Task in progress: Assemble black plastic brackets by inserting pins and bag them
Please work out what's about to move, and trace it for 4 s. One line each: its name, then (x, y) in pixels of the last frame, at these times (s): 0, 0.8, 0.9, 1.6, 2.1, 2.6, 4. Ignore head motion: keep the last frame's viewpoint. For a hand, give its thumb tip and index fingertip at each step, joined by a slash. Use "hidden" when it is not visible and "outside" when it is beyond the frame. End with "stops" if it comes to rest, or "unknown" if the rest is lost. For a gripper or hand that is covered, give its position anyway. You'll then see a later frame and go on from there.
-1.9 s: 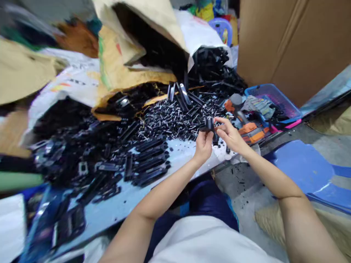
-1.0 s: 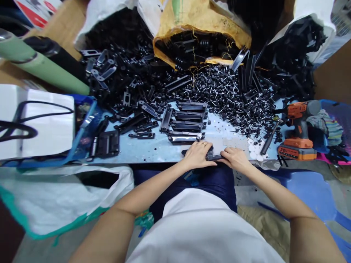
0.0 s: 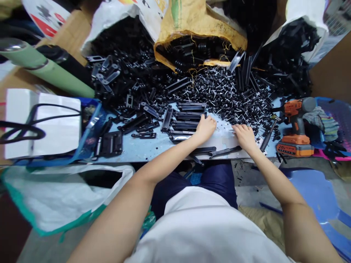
black plastic hinged bracket: (214, 153) (202, 152) (201, 152) (213, 149) (211, 212) (185, 145) hidden
left hand: (213, 128)/(215, 130) (191, 153)/(188, 152) (191, 151)/(189, 149) (209, 156)/(207, 145) (178, 203)/(196, 199) (194, 154)/(191, 138) (211, 121)/(202, 110)
right hand: (233, 134)/(230, 132) (218, 148)/(215, 152) (217, 149)/(214, 153) (218, 156)/(218, 147) (220, 206)/(210, 200) (248, 126)/(254, 121) unknown

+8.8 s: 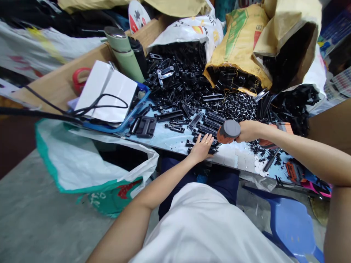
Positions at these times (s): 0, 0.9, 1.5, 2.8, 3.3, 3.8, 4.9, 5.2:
orange and grey cordless drill: (245, 133) (262, 159) (295, 160) stops
bunch of assembled black brackets: (208, 134) (208, 134) (208, 134) (200, 154) (110, 159) hidden hidden hidden
black plastic hinged bracket: hidden hidden hidden hidden hidden (190, 118) (220, 142) (222, 145)
black plastic link arm: hidden hidden hidden hidden hidden (149, 126) (210, 140) (214, 142)
left hand: (213, 155)/(215, 138) (212, 155)/(213, 140) (209, 153)/(207, 143) (199, 158)/(189, 152) (78, 152)/(99, 150) (151, 131)/(149, 124) (210, 140)/(212, 135) (216, 142)/(218, 137)
right hand: (238, 142)/(238, 139) (259, 158)/(258, 154) (295, 150)/(301, 155) (207, 154)/(202, 140) (98, 162)/(102, 140) (193, 121)/(187, 119) (219, 143)/(215, 137) (221, 139)/(215, 134)

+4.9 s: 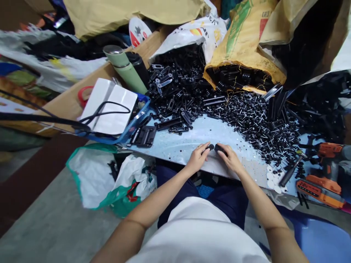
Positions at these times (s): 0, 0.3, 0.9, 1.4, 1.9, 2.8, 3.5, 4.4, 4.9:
black plastic hinged bracket: (220, 150) (221, 154) (221, 152) (217, 154) (217, 158) (214, 158) (214, 158) (218, 162) (223, 157)
left hand: (208, 149)/(211, 143) (214, 152)/(217, 145) (215, 149)/(219, 140) (214, 155)/(223, 151) (214, 156)/(221, 153) (221, 160)/(224, 155) (226, 163)/(227, 157) (228, 170)/(225, 160) (229, 129)/(229, 127)
right hand: (218, 152)/(215, 144) (220, 148)/(215, 141) (219, 151)/(218, 137) (255, 116)/(255, 111) (289, 115)/(292, 111) (297, 120)/(304, 116) (233, 175)/(235, 172) (233, 170)/(235, 166) (238, 161)/(241, 160)

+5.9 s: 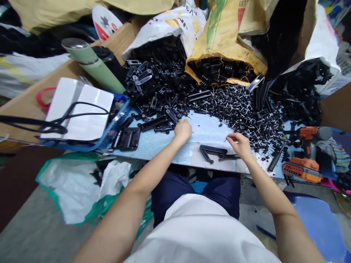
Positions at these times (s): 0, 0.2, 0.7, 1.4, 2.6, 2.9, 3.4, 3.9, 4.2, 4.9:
black plastic hinged bracket: (213, 150) (213, 150) (213, 150) (216, 152) (220, 153) (220, 154) (217, 155) (216, 157) (225, 182) (211, 125)
left hand: (189, 126)/(187, 123) (188, 131)/(188, 130) (200, 142)/(201, 140) (211, 155)/(212, 147) (223, 160)/(219, 150) (222, 161)/(219, 150) (213, 147)/(208, 151) (212, 146)/(206, 150) (214, 169)/(208, 170) (216, 131)/(213, 119)
right hand: (226, 137)/(225, 138) (228, 147)/(226, 149) (227, 153)/(224, 152) (224, 157)/(223, 150) (229, 158)/(224, 150) (228, 159)/(226, 151) (223, 160)/(231, 159) (217, 162)/(221, 151) (244, 176)/(240, 175) (250, 103)/(259, 103)

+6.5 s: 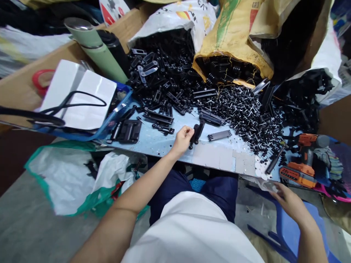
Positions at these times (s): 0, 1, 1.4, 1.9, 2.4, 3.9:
black plastic bracket channel: (220, 135) (218, 136) (216, 147) (217, 143) (220, 145) (210, 148)
black plastic link arm: (196, 134) (202, 146) (207, 139) hidden hidden hidden
left hand: (196, 128)/(191, 133) (205, 139)/(204, 140) (208, 142)/(208, 136) (212, 143)/(214, 134) (216, 140)/(221, 135) (211, 151)/(216, 148)
right hand: (265, 188)/(266, 184) (224, 139)/(226, 128) (214, 138)/(208, 130) (214, 146)/(213, 132) (217, 145)/(218, 132) unknown

